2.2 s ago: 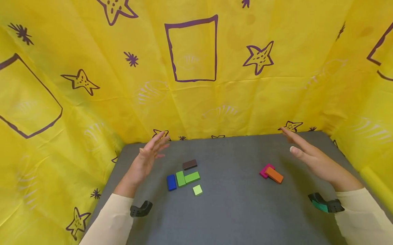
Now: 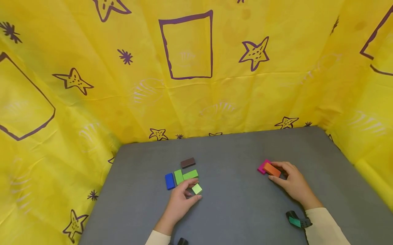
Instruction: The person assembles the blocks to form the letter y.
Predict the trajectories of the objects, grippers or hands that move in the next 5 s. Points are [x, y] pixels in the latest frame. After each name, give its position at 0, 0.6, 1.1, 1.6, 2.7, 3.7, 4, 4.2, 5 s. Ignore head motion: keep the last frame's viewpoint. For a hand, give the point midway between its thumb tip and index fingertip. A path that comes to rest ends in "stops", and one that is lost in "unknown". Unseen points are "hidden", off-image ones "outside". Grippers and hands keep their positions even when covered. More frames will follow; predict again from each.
small light green cube: [197, 189] [197, 190] [197, 189] [199, 187] [211, 176] [218, 174] stops
orange block: [272, 170] [274, 170] [275, 170] [272, 169] [255, 164] [231, 170] [226, 170] stops
left hand: [198, 189] [198, 192] [197, 190] [199, 189] [211, 178] [219, 175] stops
right hand: [270, 171] [271, 171] [271, 170] [268, 170] [250, 165] [226, 171] [224, 171] [224, 169] [225, 167]

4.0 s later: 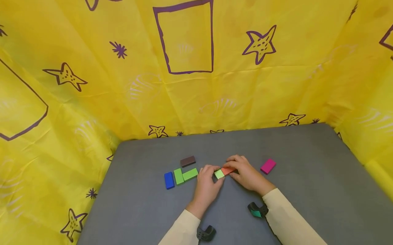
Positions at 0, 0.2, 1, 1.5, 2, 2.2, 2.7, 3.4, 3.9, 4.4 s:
left hand: [220, 175] [221, 175] [223, 174] [223, 174] [224, 174] [223, 174] [224, 173] [226, 183] [230, 190] [231, 189]
right hand: [225, 171] [225, 169] [226, 166] [226, 166] [226, 166] [226, 166] [226, 166] [232, 159] [253, 152] [273, 151]

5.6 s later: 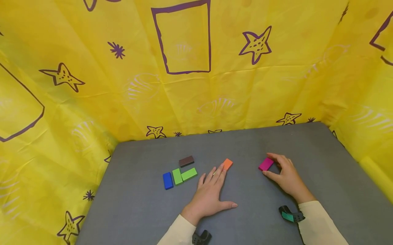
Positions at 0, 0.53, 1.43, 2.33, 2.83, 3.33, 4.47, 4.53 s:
magenta block: [266, 165] [267, 164] [266, 161] [260, 160] [252, 155] [241, 153] [234, 153] [234, 153]
right hand: [265, 164] [265, 164] [265, 162] [259, 161] [251, 157] [240, 153] [235, 151] [235, 151]

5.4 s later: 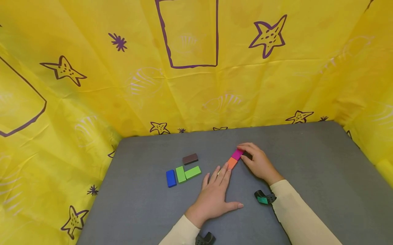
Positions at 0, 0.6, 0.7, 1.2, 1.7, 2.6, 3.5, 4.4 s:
right hand: [238, 152] [238, 153] [238, 153] [239, 159] [234, 172] [224, 187] stops

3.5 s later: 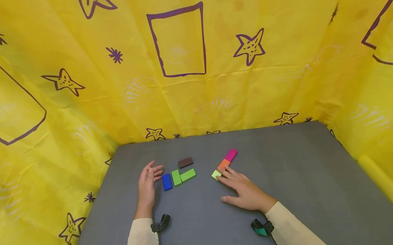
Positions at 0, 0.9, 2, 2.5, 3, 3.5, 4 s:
blue block: [167, 182] [166, 180] [159, 174] [165, 171] [178, 169] [189, 163] [199, 160]
left hand: [150, 166] [163, 179] [157, 175] [163, 173] [176, 170] [188, 163] [197, 161]

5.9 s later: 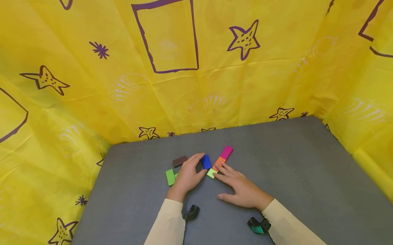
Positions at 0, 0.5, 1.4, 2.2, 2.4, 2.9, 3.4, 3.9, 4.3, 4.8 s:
left hand: [204, 163] [204, 163] [190, 150] [162, 147] [159, 149] [151, 157] [162, 168] [170, 177] [169, 176] [164, 172]

